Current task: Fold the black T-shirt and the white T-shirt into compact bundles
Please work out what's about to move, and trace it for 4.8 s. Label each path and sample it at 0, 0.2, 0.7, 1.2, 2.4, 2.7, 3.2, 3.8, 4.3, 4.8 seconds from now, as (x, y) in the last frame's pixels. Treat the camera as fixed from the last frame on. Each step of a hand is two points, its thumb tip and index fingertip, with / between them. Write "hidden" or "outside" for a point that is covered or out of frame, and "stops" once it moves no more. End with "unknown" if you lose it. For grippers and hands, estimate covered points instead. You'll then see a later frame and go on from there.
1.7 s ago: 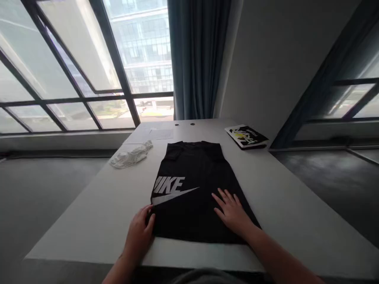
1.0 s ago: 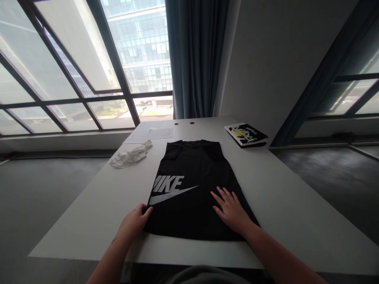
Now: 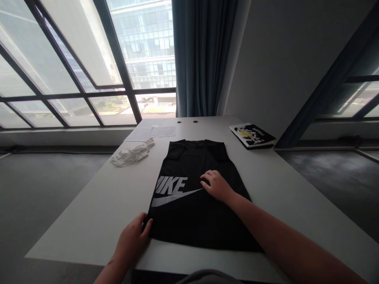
black T-shirt: (198, 193) (195, 192) (187, 190) (184, 186) (202, 188) (202, 185) (199, 182) (197, 180) (205, 176) (204, 182)
left hand: (150, 220)/(149, 220) (145, 226)/(146, 226) (145, 227)/(146, 233) (142, 225)/(142, 233) (184, 221)/(189, 204) (181, 205)/(182, 193) (187, 190)/(187, 177) (185, 189)/(183, 176) (185, 189)/(184, 176) (180, 187)/(181, 176)
right hand: (202, 182)/(200, 179) (176, 156)/(178, 157) (167, 148)/(170, 144) unknown

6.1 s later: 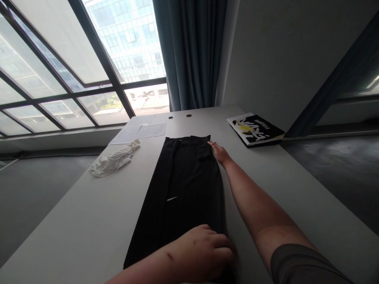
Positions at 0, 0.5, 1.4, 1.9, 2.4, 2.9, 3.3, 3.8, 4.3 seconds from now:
black T-shirt: (184, 193) (175, 193) (176, 194) (173, 188) (171, 194) (172, 195) (173, 196) (175, 184) (176, 188)
left hand: (227, 270)/(232, 264) (156, 270)/(168, 268) (157, 252)/(166, 250) (153, 283)/(163, 242) (155, 277)/(162, 240) (155, 274)/(164, 245) (161, 282)/(168, 250) (176, 247)/(178, 221) (172, 263)/(171, 230)
right hand: (213, 143)/(207, 142) (181, 148)/(180, 144) (175, 164)/(174, 158) (164, 235)/(160, 206) outside/(158, 259) (174, 276)/(174, 279) outside (194, 247)/(187, 248) (193, 269)/(190, 276)

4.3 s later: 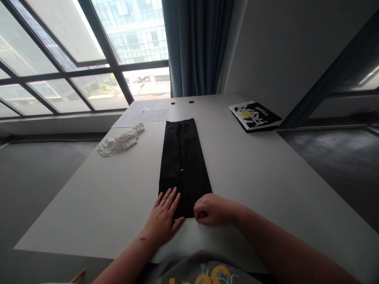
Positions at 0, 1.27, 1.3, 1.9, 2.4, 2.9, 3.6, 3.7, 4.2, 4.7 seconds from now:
black T-shirt: (184, 163) (185, 165) (185, 165) (186, 165) (189, 165) (190, 167) (187, 169) (187, 169) (185, 170) (185, 172)
left hand: (183, 218)/(181, 195) (181, 174)/(180, 162) (181, 174)/(180, 162) (185, 171)/(184, 160) (192, 179)/(192, 166) (192, 178)/(192, 165) (188, 178)/(190, 165) (182, 180)/(185, 168) (153, 209)/(160, 198) (157, 210)/(171, 202)
right hand: (201, 220)/(198, 224) (199, 216)/(195, 219) (199, 216)/(195, 219) (197, 217)/(196, 216) (187, 140)/(183, 138) (185, 133)/(187, 127) (202, 177)/(198, 174) (200, 196)/(198, 186) (217, 208)/(210, 195) (214, 207)/(202, 204)

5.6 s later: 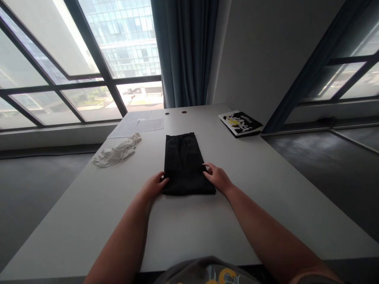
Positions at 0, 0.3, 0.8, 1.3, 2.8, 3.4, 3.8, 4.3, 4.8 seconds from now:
black T-shirt: (185, 164) (185, 167) (185, 167) (184, 163) (184, 163) (185, 165) (185, 166) (187, 177) (190, 187)
left hand: (169, 178)/(168, 176) (165, 200)/(166, 178) (166, 187)/(167, 176) (164, 181)/(165, 177) (174, 190)/(170, 177) (174, 188)/(173, 177) (171, 190)/(168, 177) (170, 207)/(170, 191) (167, 194)/(172, 184)
right hand: (205, 172)/(202, 165) (206, 182)/(201, 170) (206, 183)/(202, 177) (174, 173)/(173, 172) (179, 189)/(177, 176) (196, 188)/(201, 173) (202, 191)/(205, 177) (213, 207)/(210, 190) (218, 200)/(210, 189)

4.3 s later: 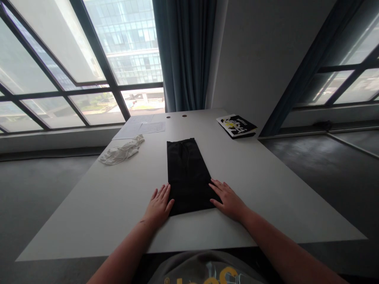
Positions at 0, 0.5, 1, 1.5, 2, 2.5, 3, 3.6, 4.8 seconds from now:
black T-shirt: (188, 174) (190, 182) (190, 183) (191, 186) (190, 182) (191, 188) (191, 189) (194, 189) (195, 195)
left hand: (172, 200)/(172, 186) (169, 188)/(174, 180) (174, 161)/(172, 155) (173, 149)/(171, 145) (171, 146)/(170, 141) (170, 165)/(171, 157) (165, 170)/(169, 168) (171, 174)/(175, 172) (162, 163)/(164, 159)
right hand: (211, 199)/(208, 185) (215, 193)/(208, 184) (202, 162)/(200, 155) (195, 147)/(195, 144) (195, 144)/(193, 141) (203, 163)/(198, 155) (205, 169)/(197, 169) (207, 165)/(202, 167) (204, 157)/(198, 153)

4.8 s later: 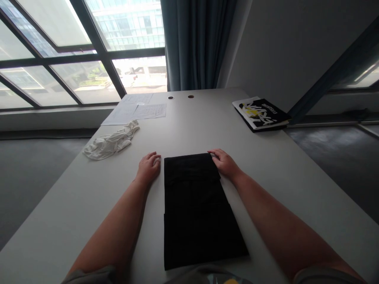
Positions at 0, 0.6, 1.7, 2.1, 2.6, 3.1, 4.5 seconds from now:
black T-shirt: (199, 208) (198, 208) (195, 205) (194, 204) (190, 207) (191, 194) (191, 181)
left hand: (158, 161)/(161, 157) (164, 159)/(167, 158) (179, 170)/(181, 157) (165, 185)/(168, 172) (164, 265)/(171, 236) (163, 237)/(173, 231) (161, 199)/(170, 194)
right hand: (214, 158)/(206, 152) (212, 157)/(206, 153) (201, 164)/(197, 154) (212, 174)/(205, 165) (228, 247)/(212, 234) (227, 232)/(213, 220) (223, 197)/(214, 191)

